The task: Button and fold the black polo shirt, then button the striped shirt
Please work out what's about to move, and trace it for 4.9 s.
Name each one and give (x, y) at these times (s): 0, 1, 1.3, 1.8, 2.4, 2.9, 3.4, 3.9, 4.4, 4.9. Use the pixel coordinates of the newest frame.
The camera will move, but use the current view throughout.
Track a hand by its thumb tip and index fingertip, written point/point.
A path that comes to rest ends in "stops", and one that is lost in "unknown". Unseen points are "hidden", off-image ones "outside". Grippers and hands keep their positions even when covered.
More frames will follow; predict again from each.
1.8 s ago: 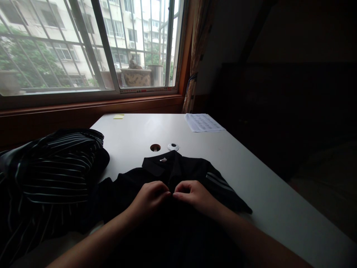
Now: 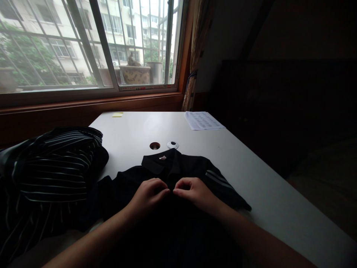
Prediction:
left hand: (170, 190)/(169, 192) (170, 190)/(168, 192) (170, 190)/(168, 193) (169, 191)/(168, 193) (169, 188)/(168, 191) (162, 186)/(165, 183) (161, 189)/(170, 183) (165, 193)/(168, 196) (165, 203)/(172, 203) (163, 195)/(171, 192)
right hand: (174, 191)/(175, 193) (174, 191)/(176, 192) (174, 191)/(175, 192) (174, 193)/(175, 194) (176, 186)/(175, 186) (176, 194)/(175, 179) (179, 187)/(180, 174) stops

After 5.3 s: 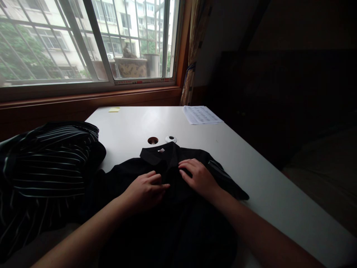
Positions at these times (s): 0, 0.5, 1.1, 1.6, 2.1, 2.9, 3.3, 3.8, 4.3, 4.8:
left hand: (162, 191)/(171, 188) (168, 202)/(176, 201) (163, 188)/(171, 181) (165, 187)/(170, 181) (163, 187)/(169, 181) (166, 184)/(167, 183) (166, 183)/(168, 182) (169, 181)/(164, 186) (170, 184)/(165, 190) (170, 184)/(164, 190)
right hand: (182, 172)/(179, 168) (176, 184)/(170, 181) (180, 180)/(176, 180) (180, 181)/(175, 182) (178, 182)/(174, 182) (181, 180)/(176, 181) (180, 179)/(175, 181) (180, 178)/(177, 179) (180, 181)/(177, 183) (179, 180)/(182, 171)

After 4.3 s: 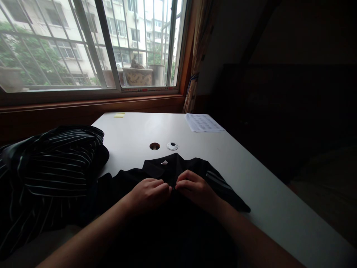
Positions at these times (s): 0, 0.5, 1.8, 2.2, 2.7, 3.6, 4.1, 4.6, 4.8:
left hand: (170, 190)/(165, 196) (169, 191)/(164, 197) (170, 192)/(165, 196) (169, 193)/(165, 197) (169, 193)/(166, 196) (169, 189)/(170, 186) (170, 190)/(166, 179) (169, 188)/(167, 183) (169, 188)/(167, 183)
right hand: (179, 188)/(176, 190) (179, 187)/(182, 178) (175, 188)/(179, 192) (175, 190)/(177, 193) (176, 190)/(174, 188) stops

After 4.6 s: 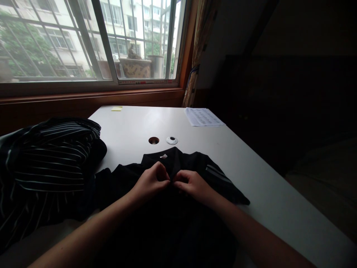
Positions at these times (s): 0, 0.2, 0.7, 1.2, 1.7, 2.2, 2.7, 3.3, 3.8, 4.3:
left hand: (169, 182)/(167, 177) (169, 182)/(167, 176) (169, 182)/(169, 178) (171, 180)/(171, 181) (169, 178)/(169, 180) (168, 178)/(168, 178) (167, 180)/(168, 182) (168, 182)/(171, 184) (171, 184)/(169, 185) (170, 185)/(169, 187)

